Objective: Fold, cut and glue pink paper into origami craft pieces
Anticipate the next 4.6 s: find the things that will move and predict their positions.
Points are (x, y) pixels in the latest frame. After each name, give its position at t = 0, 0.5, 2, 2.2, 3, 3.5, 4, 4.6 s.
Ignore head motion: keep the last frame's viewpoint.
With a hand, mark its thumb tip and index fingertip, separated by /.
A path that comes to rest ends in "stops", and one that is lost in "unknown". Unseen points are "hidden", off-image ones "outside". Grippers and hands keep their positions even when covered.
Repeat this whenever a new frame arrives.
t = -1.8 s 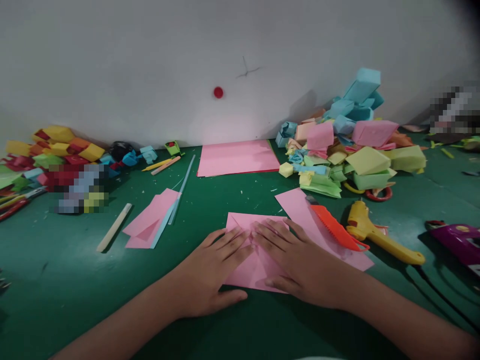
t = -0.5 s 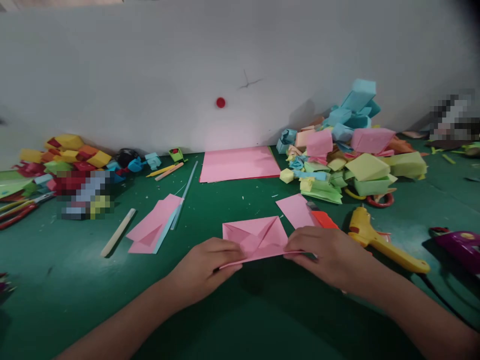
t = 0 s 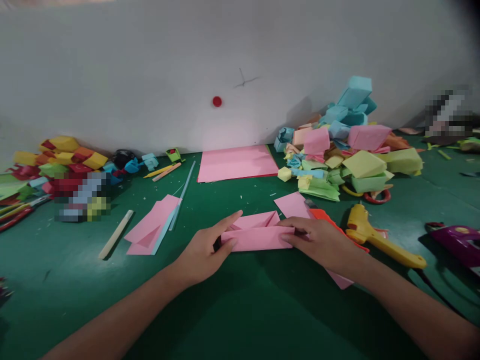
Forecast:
folded pink paper square: (255, 233) (255, 236) (252, 244) (252, 245) (256, 248) (254, 242) (253, 237) (254, 238)
left hand: (234, 238)/(241, 214) (231, 240)/(241, 230) (232, 255)/(236, 226) (231, 262)/(245, 226) (240, 262)/(246, 253) (243, 265)/(242, 248) (234, 261)/(251, 251) (236, 265)/(247, 244)
right hand: (283, 233)/(276, 232) (282, 231)/(268, 222) (273, 238)/(268, 239) (273, 238)/(267, 237) (277, 236)/(277, 240) (275, 262)/(262, 251) (281, 256)/(260, 243) (292, 262)/(263, 243)

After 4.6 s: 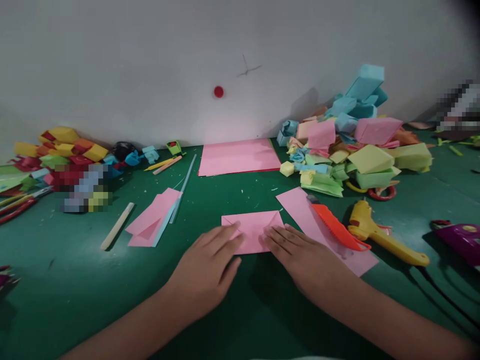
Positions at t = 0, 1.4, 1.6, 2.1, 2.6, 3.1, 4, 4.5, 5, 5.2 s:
left hand: (234, 258)/(246, 238) (229, 257)/(230, 265) (229, 258)/(232, 265) (232, 261)/(241, 259) (227, 264)/(248, 255) (228, 274)/(247, 256) (229, 307)/(248, 260) (232, 309)/(248, 256) (235, 307)/(252, 259) (243, 264)/(244, 260)
right hand: (291, 256)/(263, 238) (291, 258)/(263, 239) (291, 256)/(264, 239) (297, 257)/(266, 241) (294, 256)/(265, 242) (293, 265)/(266, 243) (234, 331)/(239, 261) (285, 296)/(272, 253) (311, 253)/(295, 239) (291, 236)/(280, 222)

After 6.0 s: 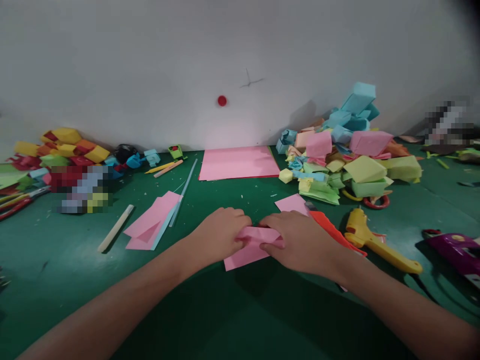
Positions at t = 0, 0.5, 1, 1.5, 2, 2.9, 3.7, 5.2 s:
folded pink paper square: (253, 246) (254, 243) (251, 239) (252, 244) (250, 247) (252, 255) (259, 238) (258, 235)
left hand: (242, 238)/(244, 235) (240, 235)/(237, 236) (236, 228)/(228, 236) (235, 236)/(234, 240) (225, 249)/(240, 236) (246, 297)/(257, 248) (263, 298)/(264, 249) (233, 229)/(247, 218)
right hand: (264, 240)/(262, 232) (268, 225)/(265, 230) (265, 224)/(256, 226) (269, 233)/(256, 231) (278, 257)/(253, 243) (263, 283)/(253, 254) (266, 290)/(268, 242) (273, 241)/(257, 227)

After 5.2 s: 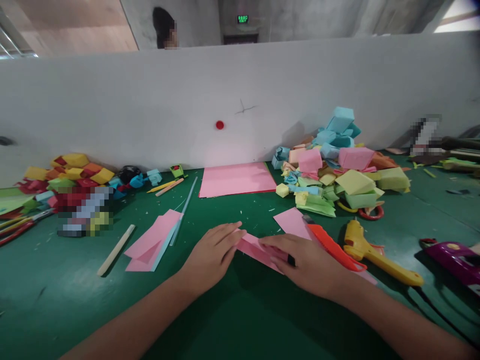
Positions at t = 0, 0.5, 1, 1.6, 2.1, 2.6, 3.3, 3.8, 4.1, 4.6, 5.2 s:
folded pink paper square: (259, 251) (259, 252) (256, 257) (256, 254) (256, 253) (254, 246) (255, 238) (253, 233) stops
left hand: (234, 246)/(248, 234) (228, 248)/(249, 237) (220, 244)/(232, 251) (256, 302)/(260, 270) (248, 287)/(258, 279) (237, 270)/(255, 266) (243, 260)/(256, 255) (232, 237)/(239, 228) (230, 238)/(239, 230) (231, 247)/(247, 244) (250, 272)/(255, 249)
right hand: (275, 257)/(258, 243) (279, 245)/(264, 246) (279, 260)/(262, 249) (282, 265)/(256, 249) (282, 289)/(260, 251) (280, 271)/(263, 252) (282, 255)/(265, 251) (277, 236)/(267, 223) (275, 230)/(265, 215) (276, 236)/(262, 236) (276, 241)/(267, 240)

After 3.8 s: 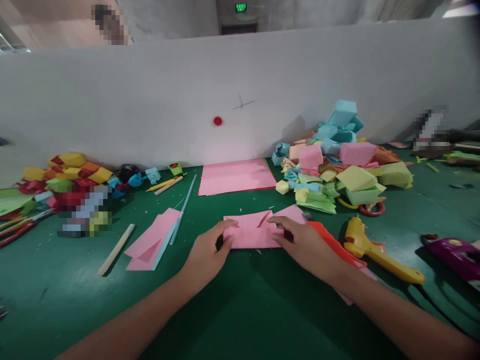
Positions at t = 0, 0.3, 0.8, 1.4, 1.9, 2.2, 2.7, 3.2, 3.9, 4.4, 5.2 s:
left hand: (231, 236)/(238, 226) (229, 236)/(238, 228) (230, 245)/(246, 242) (249, 270)/(255, 247) (251, 286)/(255, 246) (249, 290)/(251, 249) (243, 281)/(251, 251) (243, 237)/(243, 243) (244, 235)/(245, 216) (240, 232)/(239, 234) (236, 229)/(237, 232)
right hand: (277, 234)/(266, 221) (274, 228)/(264, 213) (276, 234)/(262, 233) (276, 238)/(267, 238) (256, 283)/(251, 244) (267, 286)/(260, 243) (275, 285)/(270, 246) (273, 239)/(275, 241) (262, 221)/(254, 216) (264, 226)/(254, 230) (274, 222)/(276, 225)

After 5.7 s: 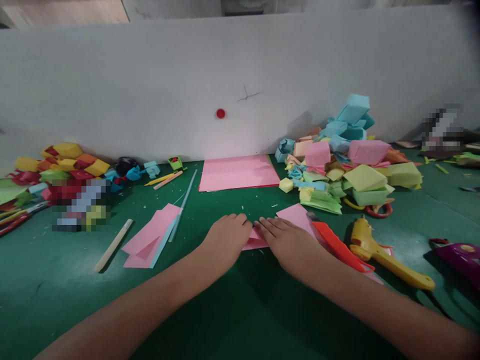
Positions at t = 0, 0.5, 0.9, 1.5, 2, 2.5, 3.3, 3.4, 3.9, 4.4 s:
folded pink paper square: (254, 238) (256, 238) (257, 235) (254, 238) (255, 239) (257, 240) (254, 250) (254, 252) (254, 253) (251, 254)
left hand: (238, 237)/(246, 234) (233, 244)/(250, 230) (230, 241)/(247, 229) (239, 242)/(249, 235) (248, 250)/(255, 237) (258, 284)/(255, 240) (242, 294)/(248, 256) (246, 295)/(249, 258) (242, 284)/(251, 259) (233, 265)/(242, 256)
right hand: (276, 240)/(255, 227) (287, 231)/(264, 223) (288, 219)/(278, 221) (275, 249)/(256, 233) (273, 251)/(256, 236) (267, 254)/(263, 230) (280, 261)/(266, 246) (277, 267)/(263, 248) (270, 277)/(257, 249) (276, 271)/(258, 251)

